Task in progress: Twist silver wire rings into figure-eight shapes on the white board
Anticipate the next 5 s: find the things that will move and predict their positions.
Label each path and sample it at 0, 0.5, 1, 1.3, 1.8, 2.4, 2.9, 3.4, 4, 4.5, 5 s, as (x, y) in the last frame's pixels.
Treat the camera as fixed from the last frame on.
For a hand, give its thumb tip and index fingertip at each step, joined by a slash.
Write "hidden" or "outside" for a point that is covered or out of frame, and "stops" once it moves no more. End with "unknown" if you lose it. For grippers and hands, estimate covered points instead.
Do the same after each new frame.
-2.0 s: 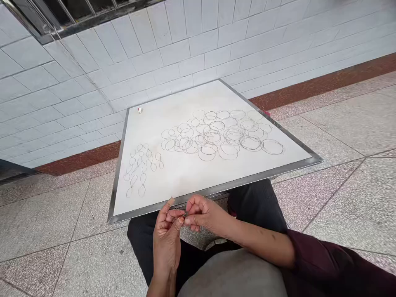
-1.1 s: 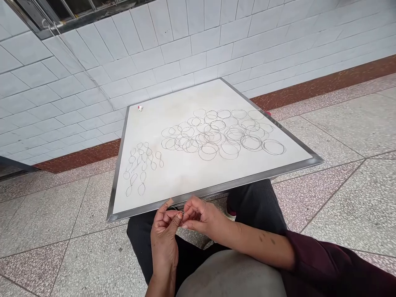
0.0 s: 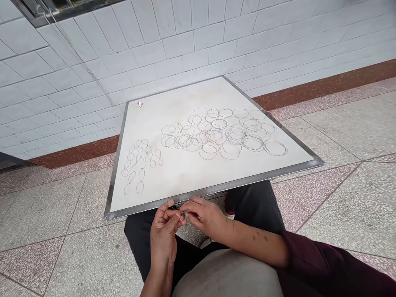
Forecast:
silver wire twisted into a figure eight: (184, 214) (186, 216) (183, 222) (184, 223) (182, 222) (187, 219) (189, 220) (189, 218) (187, 216) (188, 212) (187, 212)
left hand: (180, 211)/(172, 202) (186, 213)/(176, 203) (179, 214)/(171, 204) (182, 216)/(175, 205) (182, 213)/(177, 201) (188, 219)/(175, 194) (191, 219)/(184, 197) (190, 216)/(185, 197) (188, 214)/(182, 196) (188, 210)/(182, 198) (186, 210)/(181, 198)
right hand: (189, 215)/(180, 211) (188, 215)/(187, 218) (183, 231)/(187, 225) (183, 232)/(186, 229) (180, 236)/(186, 229) (188, 223)/(180, 213) (189, 224)/(184, 219) (189, 222)/(186, 217) (188, 220)/(183, 218) (186, 213)/(187, 211) (185, 215)/(186, 211)

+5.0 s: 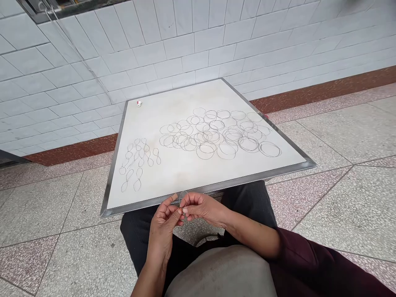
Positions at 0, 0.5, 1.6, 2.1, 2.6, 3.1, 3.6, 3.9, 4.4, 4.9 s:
silver wire twisted into a figure eight: (183, 209) (183, 209) (176, 205) (176, 204) (178, 204) (180, 207) (179, 217) (179, 219) (172, 211) (158, 200)
left hand: (182, 207)/(177, 196) (183, 207)/(178, 196) (172, 209)/(164, 198) (173, 209)/(166, 199) (174, 209)/(166, 199) (176, 211)/(167, 201) (177, 212)/(169, 202) (177, 213)/(170, 203) (170, 208)/(162, 201) (156, 201)/(149, 194)
right hand: (181, 211)/(182, 208) (181, 211)/(181, 209) (176, 208)/(179, 209) (175, 204)/(180, 204) (176, 203)/(181, 203) (179, 205)/(182, 205) (178, 219)/(180, 219) (179, 221)/(181, 221) (171, 216)/(173, 216) (153, 200)/(159, 198)

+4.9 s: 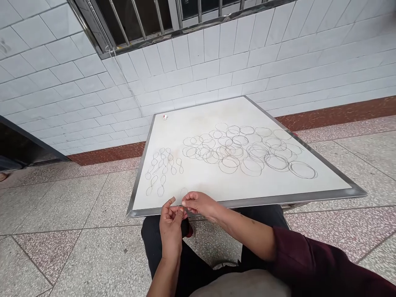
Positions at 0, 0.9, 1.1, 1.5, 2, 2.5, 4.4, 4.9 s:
silver wire twisted into a figure eight: (184, 205) (179, 196) (179, 193) (175, 188) (174, 187) (170, 185) stops
left hand: (183, 206)/(175, 199) (173, 198)/(168, 194) (170, 195)/(165, 191) (165, 192)/(161, 188) (166, 192)/(161, 188) (170, 215)/(171, 209) (190, 203)/(190, 193) unknown
right hand: (179, 204)/(184, 204) (177, 194)/(179, 195) (174, 189)/(176, 193) (173, 184)/(173, 187) (173, 184)/(174, 181) (185, 198)/(182, 200) (263, 273)/(263, 276) (259, 188)/(254, 188)

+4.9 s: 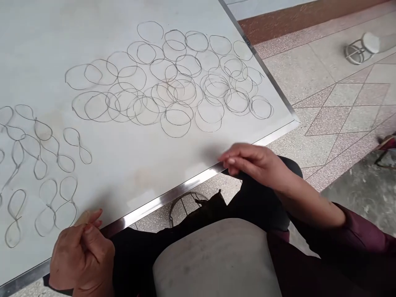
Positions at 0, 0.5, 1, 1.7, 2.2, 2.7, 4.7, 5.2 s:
round silver wire ring: (176, 123) (176, 123) (176, 123) (166, 130) (148, 173) (160, 148) (157, 146) (157, 146)
right hand: (226, 164)/(216, 163) (199, 146)/(193, 141) (195, 138)/(186, 138) (197, 138)/(195, 137) (181, 190)/(185, 188) (180, 144)/(182, 144) unknown

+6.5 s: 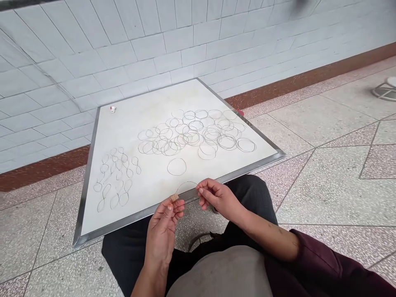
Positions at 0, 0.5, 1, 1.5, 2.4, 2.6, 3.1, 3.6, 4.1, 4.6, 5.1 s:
curved silver wire loop: (187, 185) (181, 192) (164, 189) (162, 193) (162, 200) (164, 200) (165, 202) (165, 200) (166, 203) (169, 203) (171, 201)
left hand: (172, 203)/(175, 197) (170, 209)/(171, 206) (157, 205)/(155, 205) (156, 210)/(154, 205) (165, 208)/(165, 204) (167, 208)/(167, 203) (172, 209)/(172, 205) (173, 212)/(173, 208) (171, 211)/(176, 215) (172, 212)/(175, 211) (171, 209)/(174, 209)
right hand: (198, 190)/(197, 192) (190, 196)/(190, 198) (178, 190)/(176, 194) (176, 201)/(172, 199) (165, 205)/(169, 199) (165, 206)/(168, 199) (167, 206)/(171, 201) (165, 206)/(173, 202) (165, 209)/(172, 205) (165, 201)/(165, 201) (164, 193)/(167, 194)

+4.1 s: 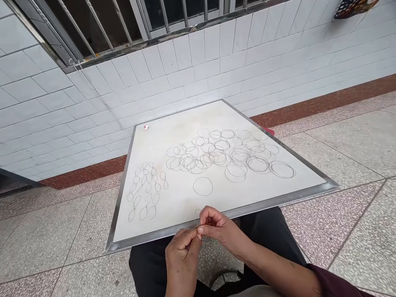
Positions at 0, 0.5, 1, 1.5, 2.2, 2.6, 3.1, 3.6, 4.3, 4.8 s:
curved silver wire loop: (199, 223) (199, 223) (201, 222) (199, 232) (197, 230) (196, 229) (196, 225) (199, 225) stops
left hand: (204, 233)/(208, 239) (203, 234)/(205, 233) (202, 230)/(204, 230) (203, 236)/(203, 238) (199, 232)/(187, 214) (198, 233)/(190, 215) (199, 228)/(192, 213) (204, 239)/(196, 220) (196, 237)/(179, 215) (194, 239)/(176, 218)
right hand: (199, 229)/(204, 226) (197, 220)/(196, 220) (195, 212)/(197, 213) (199, 235)/(195, 232) (197, 230)/(197, 229) (196, 230)/(197, 231) (197, 225)/(197, 225) (199, 227)/(200, 227) (197, 227)/(198, 225) (195, 230)/(198, 229)

